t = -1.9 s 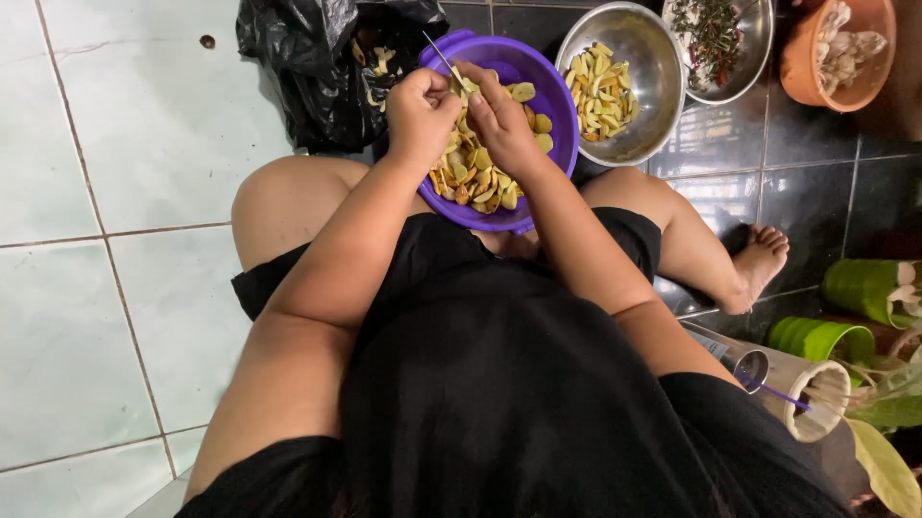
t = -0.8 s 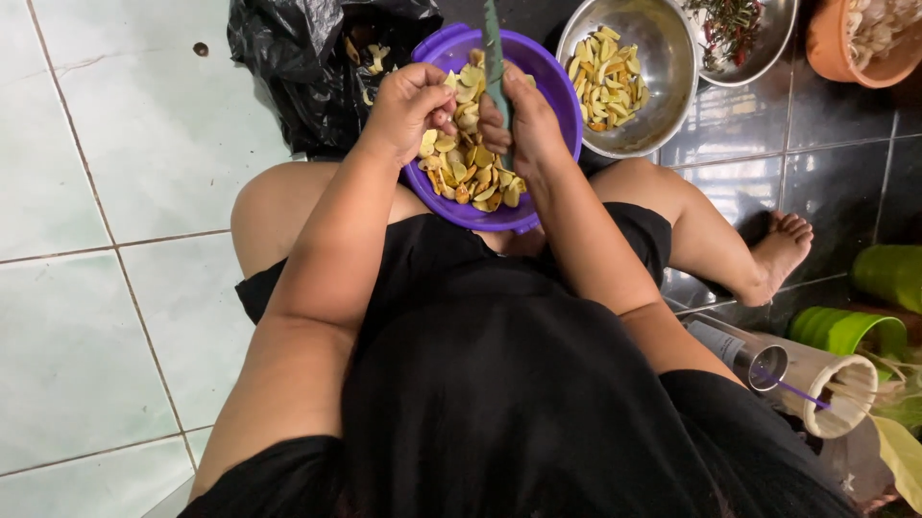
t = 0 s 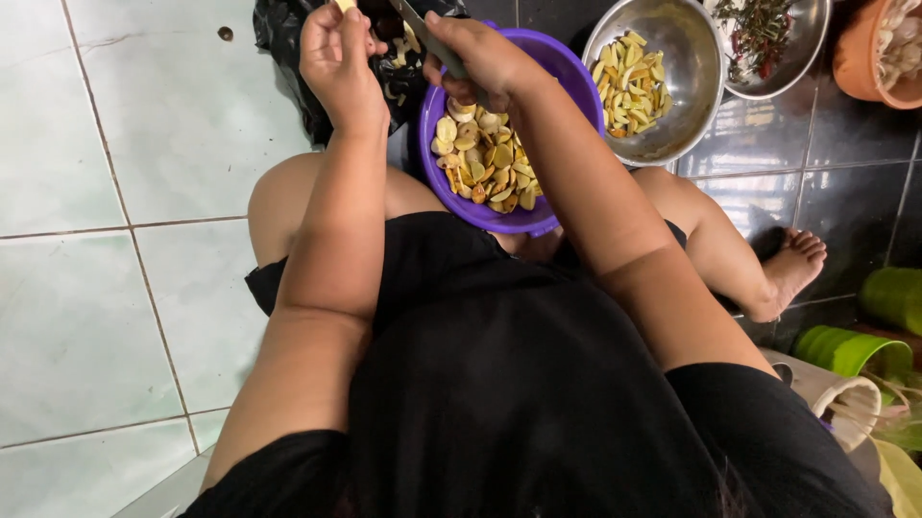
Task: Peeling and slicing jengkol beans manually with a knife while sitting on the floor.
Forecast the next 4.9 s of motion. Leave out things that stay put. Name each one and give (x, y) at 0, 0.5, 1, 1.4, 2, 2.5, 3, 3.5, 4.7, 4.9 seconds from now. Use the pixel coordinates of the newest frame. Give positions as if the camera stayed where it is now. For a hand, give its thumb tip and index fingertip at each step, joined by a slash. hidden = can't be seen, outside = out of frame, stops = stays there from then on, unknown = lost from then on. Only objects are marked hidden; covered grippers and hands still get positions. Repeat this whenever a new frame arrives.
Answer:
knife with teal blade: (425, 33) (474, 19) (421, 40) (421, 41) (443, 17) (408, 26) (695, 84) (673, 87) (508, 106) (507, 109)
pale yellow jengkol bean: (344, 6) (421, 23) (425, 27) (428, 34) (429, 41) (324, 19) (576, 58) hidden hidden hidden
left hand: (355, 16)/(351, 10) (420, 35)/(426, 34) (418, 43)/(429, 41) (424, 46)/(430, 52) (426, 50)/(426, 63) (324, 31)/(339, 35) (576, 67)/(560, 73) (483, 110)/(491, 95) (493, 111)/(485, 102) (491, 113)/(483, 105)
right hand: (435, 16)/(424, 56) (449, 27)/outside (452, 69)/(439, 13) (450, 69)/(441, 22) (460, 37)/(448, 13) (427, 40)/(413, 12) (700, 90)/(694, 66) (675, 93)/(687, 71) (525, 132)/(521, 91) (525, 132)/(521, 91)

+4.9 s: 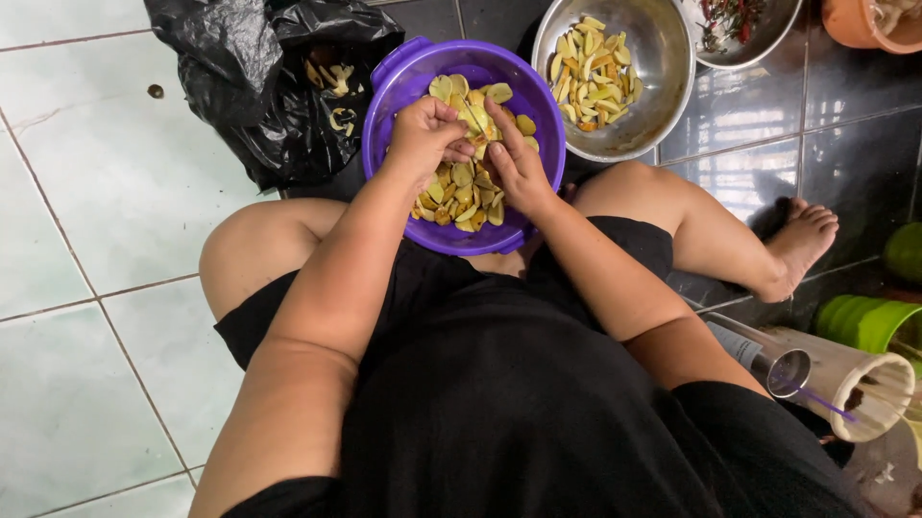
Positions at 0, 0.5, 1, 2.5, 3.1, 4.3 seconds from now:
knife with teal blade: (477, 122) (479, 129) (481, 134) (472, 127) (475, 136) (629, 76)
pale yellow jengkol bean: (473, 119) (477, 125) (484, 135) (475, 130) (481, 135) (573, 85)
left hand: (464, 124)/(455, 117) (465, 127)/(458, 125) (470, 138)/(463, 134) (461, 124)/(456, 123) (466, 137)/(461, 136) (567, 97)/(579, 70)
right hand: (499, 144)/(489, 102) (495, 144)/(484, 108) (501, 142)/(485, 115) (497, 145)/(480, 115) (493, 145)/(479, 121) (637, 83)/(670, 61)

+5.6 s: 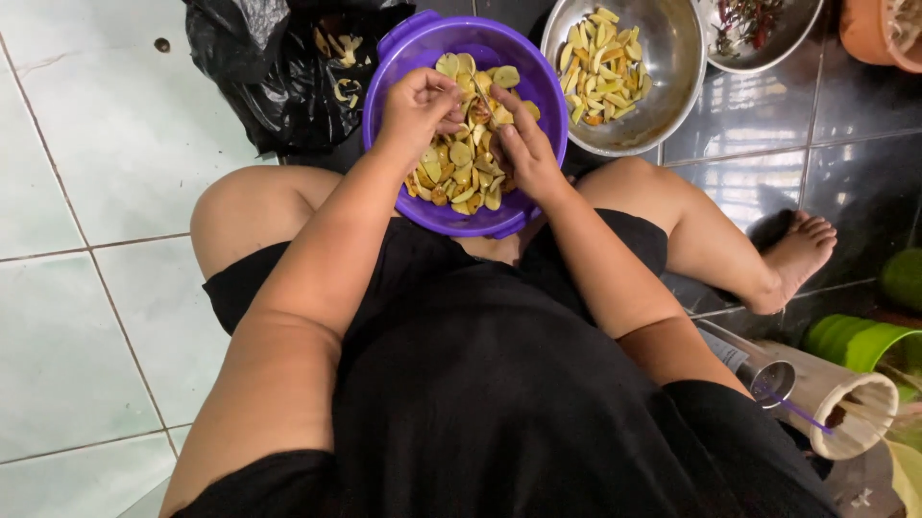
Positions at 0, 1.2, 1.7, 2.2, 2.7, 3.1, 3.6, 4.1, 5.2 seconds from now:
pale yellow jengkol bean: (465, 98) (478, 101) (477, 106) (482, 109) (485, 115) (486, 123) (481, 109) (484, 114) (471, 106)
left hand: (458, 94)/(457, 86) (465, 111)/(465, 87) (465, 113)/(468, 123) (468, 119)/(469, 126) (469, 124)/(470, 127) (472, 123)/(466, 138) (470, 112)/(465, 131) (473, 117)/(466, 138) (463, 100)/(464, 125)

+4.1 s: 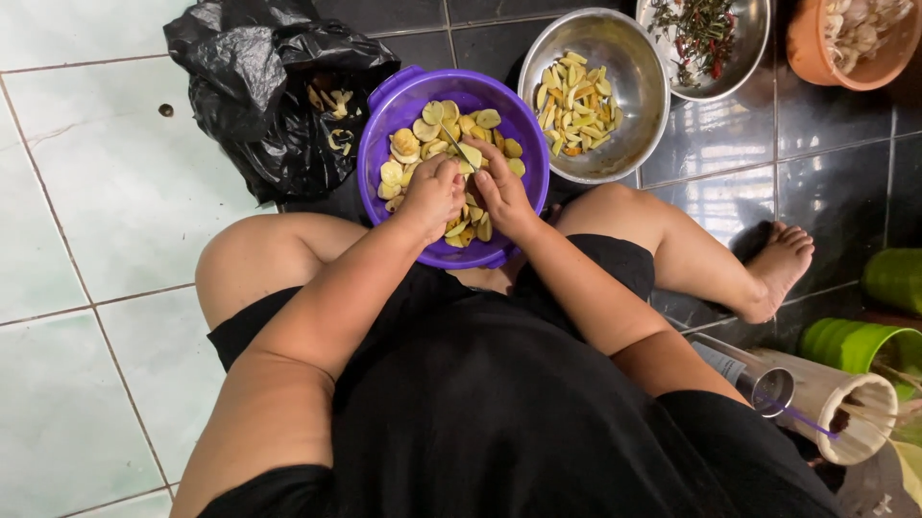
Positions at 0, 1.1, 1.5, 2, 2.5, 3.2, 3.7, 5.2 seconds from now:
knife with teal blade: (458, 150) (457, 152) (457, 155) (459, 158) (464, 158) (464, 151) (465, 147) (517, 111)
left hand: (458, 159)/(453, 178) (447, 144)/(450, 166) (444, 147)/(450, 162) (446, 161)/(462, 176) (461, 160)/(472, 177) (464, 166)/(459, 179) (465, 161)/(462, 180) (478, 115)/(478, 105)
right hand: (485, 168)/(466, 135) (480, 170)/(460, 135) (481, 170)/(462, 141) (482, 173)/(463, 147) (482, 171)/(467, 150) (486, 174)/(465, 147) (485, 168)/(465, 147) (523, 139)/(523, 105)

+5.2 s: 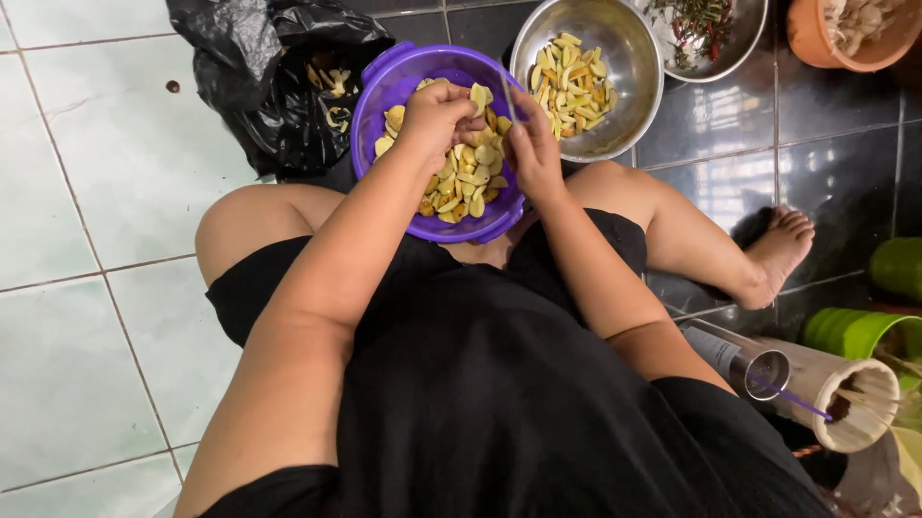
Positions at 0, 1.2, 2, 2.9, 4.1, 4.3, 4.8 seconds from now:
knife with teal blade: (509, 101) (480, 163) (483, 162) (470, 171) (467, 186) (461, 191) (458, 178)
pale yellow jengkol bean: (480, 98) (467, 137) (471, 163) (474, 185) (472, 182) stops
left hand: (472, 106)/(472, 97) (469, 145)/(455, 144) (470, 160)/(463, 185) (454, 165)/(464, 189) (452, 175)/(464, 188) stops
right hand: (515, 129)/(515, 95) (503, 186)/(481, 139) (507, 190)/(488, 145) (484, 203)/(472, 157) (478, 203)/(462, 159) (475, 205)/(460, 163) (477, 192)/(460, 159)

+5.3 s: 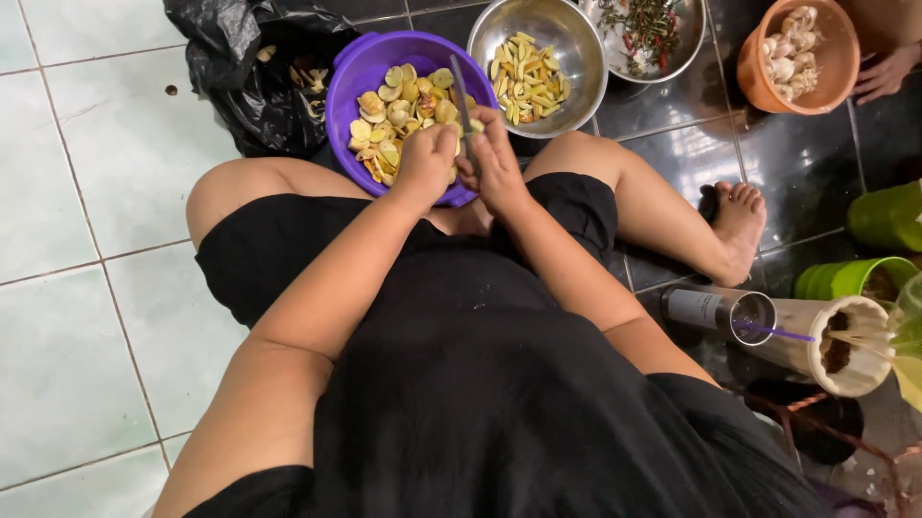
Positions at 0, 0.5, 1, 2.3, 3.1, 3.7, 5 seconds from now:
knife with teal blade: (462, 104) (581, 42) (614, 71) (485, 97) (473, 104) (454, 134) (505, 80)
pale yellow jengkol bean: hidden hidden hidden (474, 94) (476, 122) (462, 139) hidden
left hand: (454, 131)/(456, 154) (517, 28)/(513, 40) (512, 57)/(509, 56) (467, 92)/(460, 96) (462, 114)/(460, 115) (445, 136)/(441, 141) (432, 139)/(440, 132)
right hand: (483, 132)/(468, 112) (585, 68)/(589, 46) (599, 104)/(631, 75) (502, 130)/(489, 88) (493, 140)/(483, 105) (471, 147)/(453, 126) (498, 103)/(497, 82)

